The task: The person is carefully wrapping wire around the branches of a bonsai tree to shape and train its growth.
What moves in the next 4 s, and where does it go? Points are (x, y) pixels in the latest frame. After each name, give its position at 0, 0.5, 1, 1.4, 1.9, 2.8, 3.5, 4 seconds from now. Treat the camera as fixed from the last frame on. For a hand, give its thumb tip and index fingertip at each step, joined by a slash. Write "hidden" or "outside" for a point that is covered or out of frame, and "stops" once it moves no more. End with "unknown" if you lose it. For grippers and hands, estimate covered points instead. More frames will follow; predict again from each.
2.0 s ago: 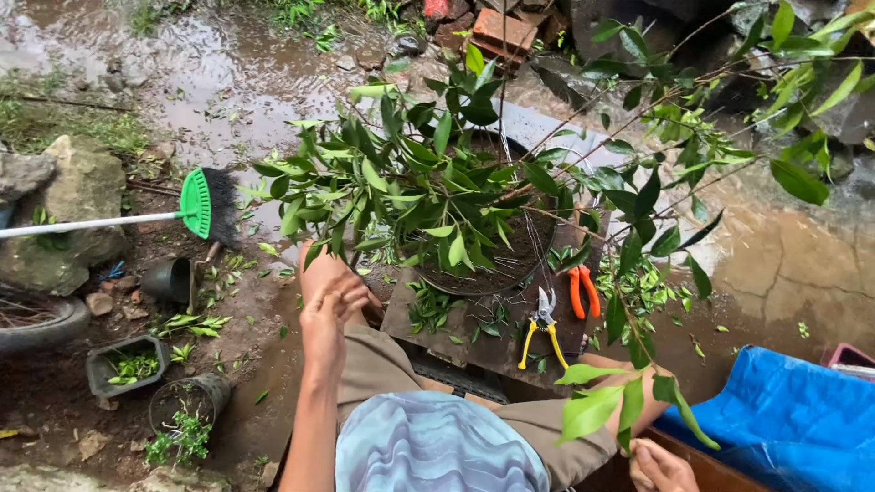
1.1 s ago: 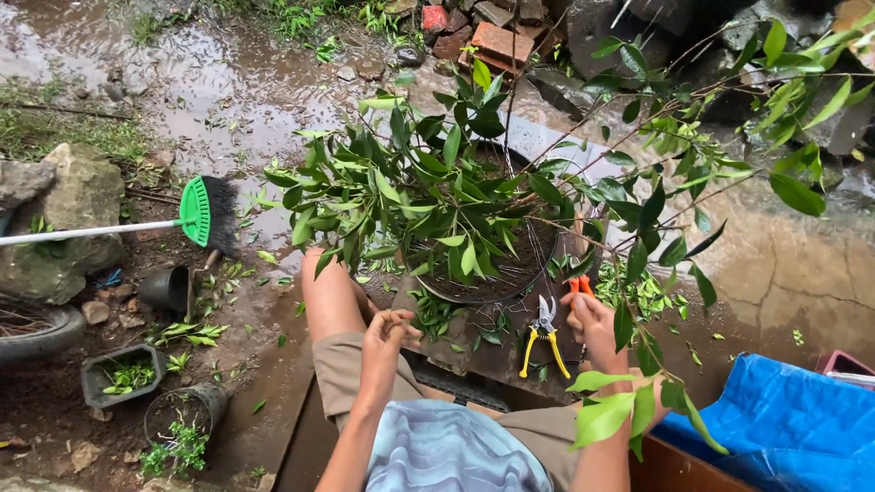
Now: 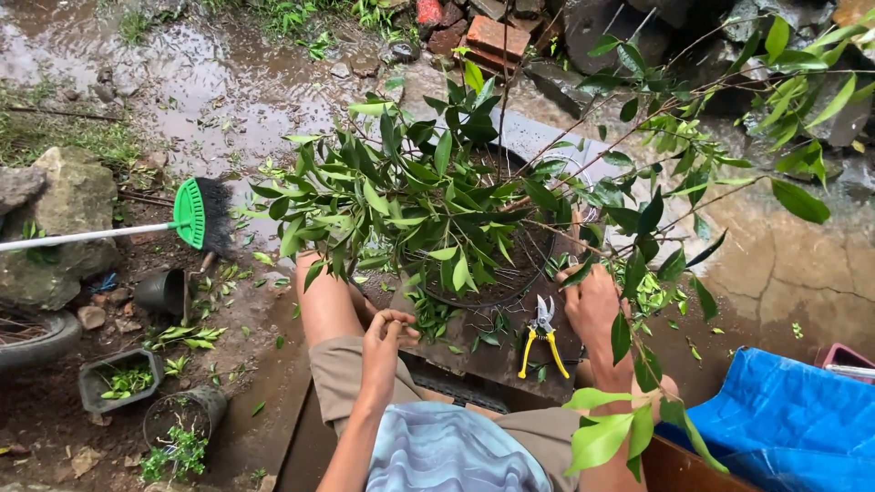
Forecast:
left hand: (397, 323)/(406, 320) (446, 305)/(454, 298) (516, 266)/(503, 255) (517, 255)/(513, 260) (524, 250)/(519, 258) (523, 251)/(521, 256) (527, 248)/(526, 254) (535, 247)/(527, 248)
right hand: (562, 276)/(565, 275) (560, 283)/(556, 287) (543, 280)/(544, 282) (547, 282)/(540, 279) (528, 259)/(542, 264) (543, 250)/(543, 252) (531, 250)/(533, 251) (529, 255)/(531, 251)

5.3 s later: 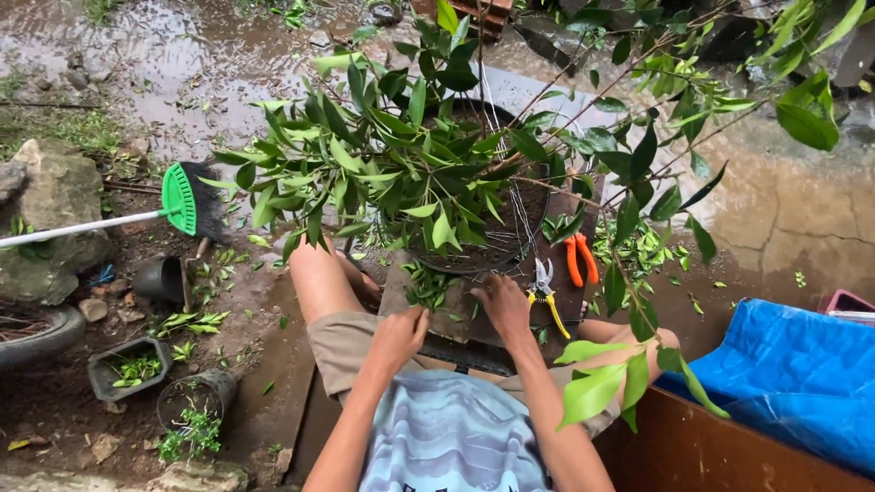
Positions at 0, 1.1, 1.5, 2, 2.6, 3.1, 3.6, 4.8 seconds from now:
short piece of thin wire: hidden hidden (503, 281) (511, 283) (495, 285) (469, 301) (457, 300) (469, 302)
left hand: (427, 312)/(427, 317) (446, 304)/(439, 318) (462, 295)/(458, 306) (480, 292)/(476, 288) (470, 286)/(482, 285) (464, 298)/(466, 292) (439, 292)/(442, 288) (455, 291)/(464, 295)
right hand: (472, 291)/(485, 287) (491, 296)/(494, 292) (510, 285)/(514, 281) (522, 282)/(523, 281) (504, 287)/(500, 285) (484, 306)/(469, 294) (479, 303)/(464, 297) (479, 329)/(470, 316)

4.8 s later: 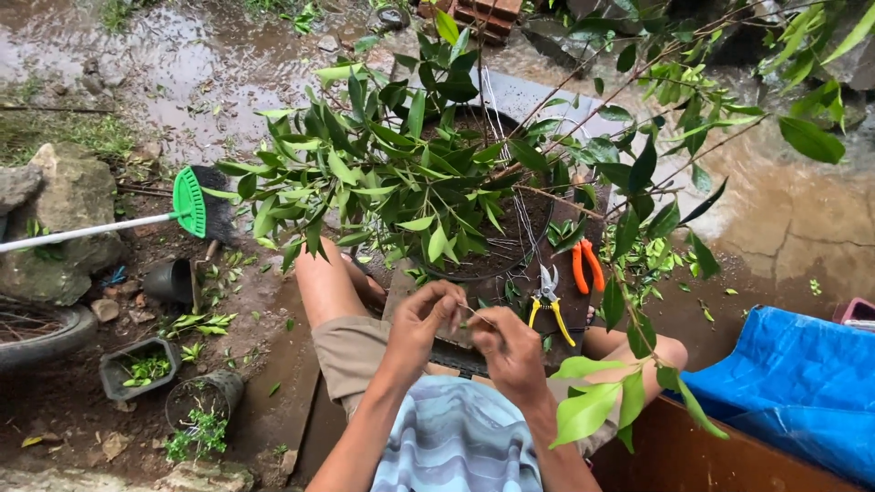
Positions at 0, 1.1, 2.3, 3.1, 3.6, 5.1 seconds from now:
short piece of thin wire: (469, 310) (462, 318) (458, 312) (452, 317) (453, 325) (457, 314)
left hand: (455, 299)/(464, 303) (458, 313)/(462, 306) (445, 308)/(454, 300) (436, 305)/(442, 299) (432, 308)/(444, 311) (453, 313)/(449, 310)
right hand: (478, 339)/(471, 324) (471, 326)/(466, 322) (469, 322)/(462, 317) (475, 335)/(458, 326) (465, 336)/(456, 360) (468, 324)/(460, 319)

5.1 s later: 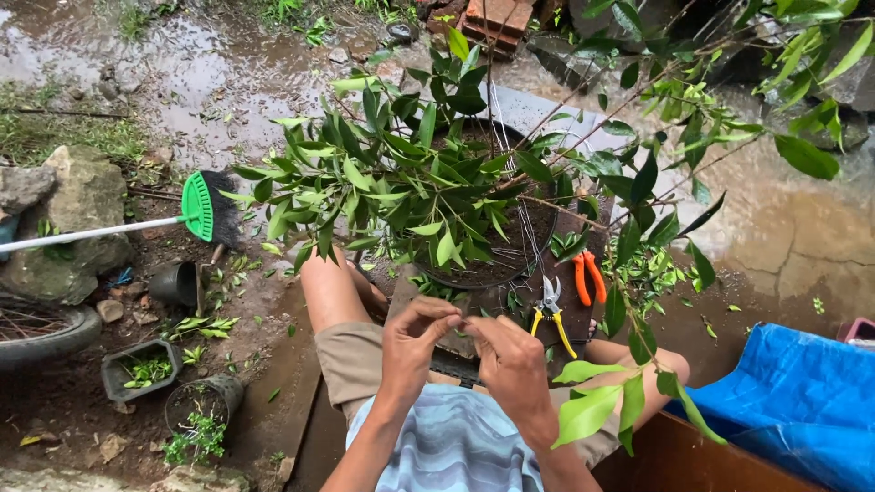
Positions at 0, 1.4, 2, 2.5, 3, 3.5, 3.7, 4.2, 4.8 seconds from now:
left hand: (459, 319)/(455, 316) (433, 303)/(442, 301) (466, 312)/(467, 306) (459, 310)/(459, 302) (449, 307)/(456, 301) (434, 303)/(441, 308) (430, 302)/(437, 307) (431, 299)/(439, 304) (422, 295)/(432, 295)
right hand: (473, 330)/(466, 325) (478, 319)/(469, 309) (497, 313)/(478, 305) (482, 321)/(473, 312) (480, 321)/(473, 310) (474, 332)/(463, 326) (468, 336)/(462, 327) (474, 328)/(468, 320) (483, 318)/(475, 310)

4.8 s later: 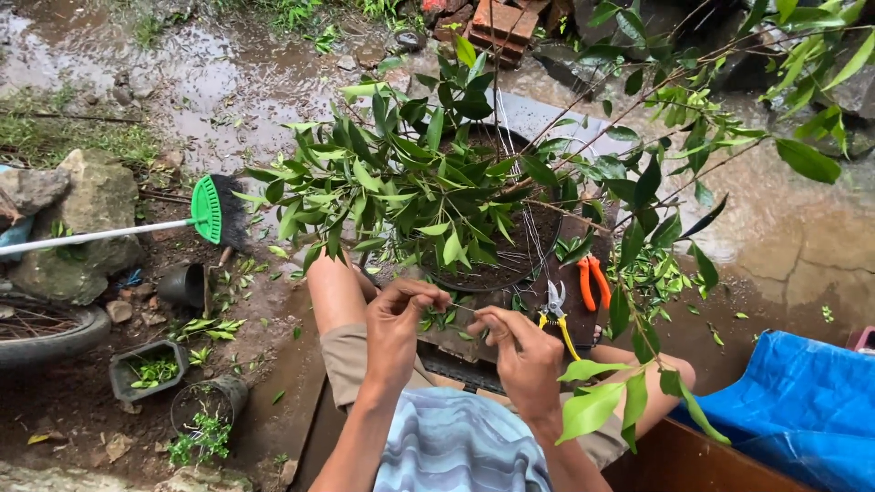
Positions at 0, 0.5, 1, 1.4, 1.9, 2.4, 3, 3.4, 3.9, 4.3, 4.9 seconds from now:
left hand: (427, 296)/(437, 296) (436, 298)/(442, 306) (436, 295)/(444, 299) (433, 285)/(450, 283) (435, 292)/(450, 287) (415, 286)/(444, 300) (432, 299)/(447, 295) (422, 297)/(437, 290) (428, 297)/(441, 289) (436, 296)/(449, 289) (448, 309)/(450, 312)
right hand: (487, 319)/(479, 312) (477, 320)/(458, 331) (479, 324)/(464, 338) (475, 330)/(461, 325) (472, 329)/(456, 337) (470, 323)/(456, 328) (467, 326)/(455, 319) (471, 321)/(455, 310) (462, 330)/(457, 297) (472, 326)/(466, 308) (465, 330)/(453, 327)

